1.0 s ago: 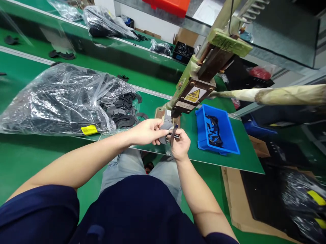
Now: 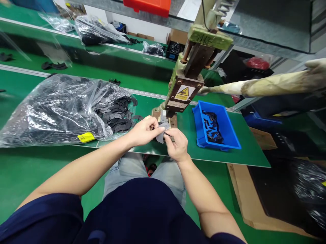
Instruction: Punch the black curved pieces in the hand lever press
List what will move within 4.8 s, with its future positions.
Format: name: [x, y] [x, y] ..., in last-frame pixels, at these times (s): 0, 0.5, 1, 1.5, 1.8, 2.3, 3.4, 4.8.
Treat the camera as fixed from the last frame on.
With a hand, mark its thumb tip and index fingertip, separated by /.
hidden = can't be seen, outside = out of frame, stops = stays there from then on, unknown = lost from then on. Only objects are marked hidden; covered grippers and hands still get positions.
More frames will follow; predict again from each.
tape-wrapped press lever: [265, 86] [265, 86] [265, 86] [265, 86] [265, 86] [265, 86] [265, 86] [207, 123]
black curved hinged assembly: [163, 131] [148, 108] [154, 83] stops
thin black strip: hidden hidden hidden hidden [211, 129] [186, 136] [167, 144] [162, 119]
left hand: [165, 129]/[156, 130] [150, 109]/[146, 112] [151, 92]/[149, 94] [149, 125]/[146, 133] [149, 133]/[147, 139] [162, 138]/[161, 134] [167, 148]/[165, 146] [157, 119]/[160, 118]
right hand: [166, 137]/[165, 135] [177, 141]/[178, 132] [211, 136]/[209, 131] [203, 131]/[207, 130] [212, 129]/[212, 130] [187, 137]/[186, 134] [168, 145]/[166, 143] [202, 145]/[201, 148]

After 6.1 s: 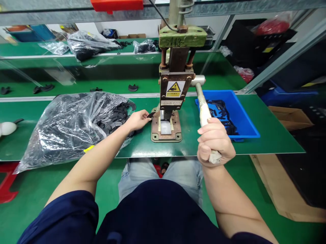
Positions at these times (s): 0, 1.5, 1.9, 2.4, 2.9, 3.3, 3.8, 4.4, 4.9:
tape-wrapped press lever: [205, 115] [204, 115] [205, 114] [205, 114] [204, 114] [204, 114] [204, 115] [204, 114] [260, 64]
black curved piece: [151, 115] [162, 119] [164, 121] [164, 121] [164, 121] [164, 121] [164, 121] [164, 121] [159, 119]
black curved piece: hidden hidden [135, 120] [139, 125] [147, 114] [154, 114] [158, 116] [158, 117] [152, 118]
left hand: [150, 119]/[148, 118] [167, 120]/[163, 120] [139, 123]/[138, 120] [138, 127]/[136, 125] [153, 118]/[142, 118] [158, 118]/[151, 116] [162, 119]/[156, 120] [163, 119]/[156, 121] [156, 118]/[148, 122]
right hand: [202, 144]/[203, 148] [204, 145]/[202, 147] [202, 144]/[202, 147] [201, 144]/[202, 147] [200, 144]/[202, 146] [200, 144]/[202, 146] [201, 143]/[203, 146] [200, 144]/[202, 146] [199, 106]/[207, 97]

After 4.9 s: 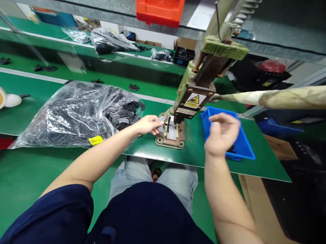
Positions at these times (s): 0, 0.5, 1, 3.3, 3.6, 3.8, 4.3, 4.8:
black curved piece: [169, 124] [173, 137] [166, 134] [153, 89] stops
black curved piece: [162, 121] [166, 131] hidden hidden hidden hidden hidden hidden
thin black strip: hidden hidden hidden hidden [235, 135] [209, 139] [171, 149] [169, 151]
left hand: [166, 123]/[158, 125] [172, 135]/[162, 136] [167, 128]/[160, 128] [143, 130]/[144, 124] [147, 130]/[148, 125] [156, 135]/[157, 130] [170, 151]/[172, 148] [171, 154]/[171, 151]

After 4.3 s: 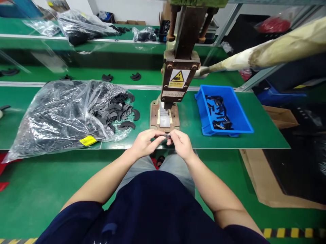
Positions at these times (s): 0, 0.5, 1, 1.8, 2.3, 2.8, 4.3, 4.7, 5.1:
tape-wrapped press lever: [265, 54] [265, 54] [265, 54] [208, 106] stops
black curved piece: hidden hidden hidden hidden [136, 115] [141, 108] [150, 104] [161, 106] [164, 110]
thin black strip: [165, 137] [163, 139] [159, 116] [163, 114] hidden hidden hidden hidden hidden
left hand: [163, 139]/[165, 136] [165, 142]/[165, 139] [160, 117]/[159, 115] [160, 114]/[162, 114] [132, 116]/[139, 111] [139, 111]/[142, 109] [149, 104]/[146, 110] [160, 109]/[155, 110] [164, 110]/[157, 113]
right hand: [170, 132]/[168, 140] [170, 134]/[167, 140] [218, 107]/[209, 103] [198, 132]/[202, 137] [201, 136]/[200, 139] stops

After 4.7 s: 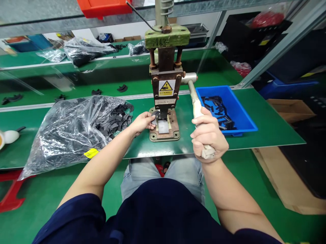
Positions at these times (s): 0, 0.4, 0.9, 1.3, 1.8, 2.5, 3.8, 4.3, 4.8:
tape-wrapped press lever: [198, 110] [198, 110] [199, 110] [199, 109] [197, 109] [195, 109] [195, 110] [206, 106] [244, 56]
black curved piece: [156, 114] [160, 117] [161, 116] [162, 116] [160, 120] [158, 120] [158, 120] [158, 119] [147, 134]
black curved piece: hidden hidden hidden hidden hidden [130, 131] [155, 115] [154, 116] [146, 128]
left hand: [157, 116]/[152, 118] [161, 117]/[154, 120] [162, 116]/[154, 120] [163, 118]/[156, 120] [162, 120]/[158, 120] [129, 135]/[131, 131] [160, 118]/[154, 119] [161, 118]/[156, 121] [152, 127]/[147, 132]
right hand: [193, 141]/[194, 143] [193, 141]/[194, 143] [193, 142]/[194, 144] [195, 143]/[195, 144] [194, 140]/[194, 142] [194, 139]/[195, 141] [196, 139]/[196, 142] [206, 124]/[215, 107] [156, 136]/[159, 129]

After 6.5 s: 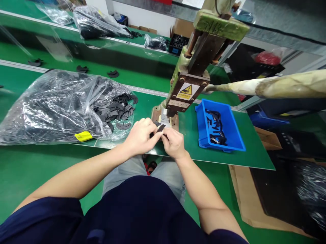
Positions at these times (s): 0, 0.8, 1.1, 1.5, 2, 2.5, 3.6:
black curved piece: [160, 129] [149, 102] [144, 82] stops
left hand: [161, 131]/[154, 134] [150, 96]/[148, 98] [151, 94]/[149, 100] [149, 129]/[147, 135] [151, 130]/[147, 137] [150, 128]/[148, 136] [151, 134]/[147, 138]
right hand: [162, 135]/[160, 134] [174, 144]/[167, 140] [209, 143]/[201, 138] [209, 138]/[212, 127] [203, 135]/[205, 133] [206, 140]/[201, 131] [223, 146]/[224, 147]

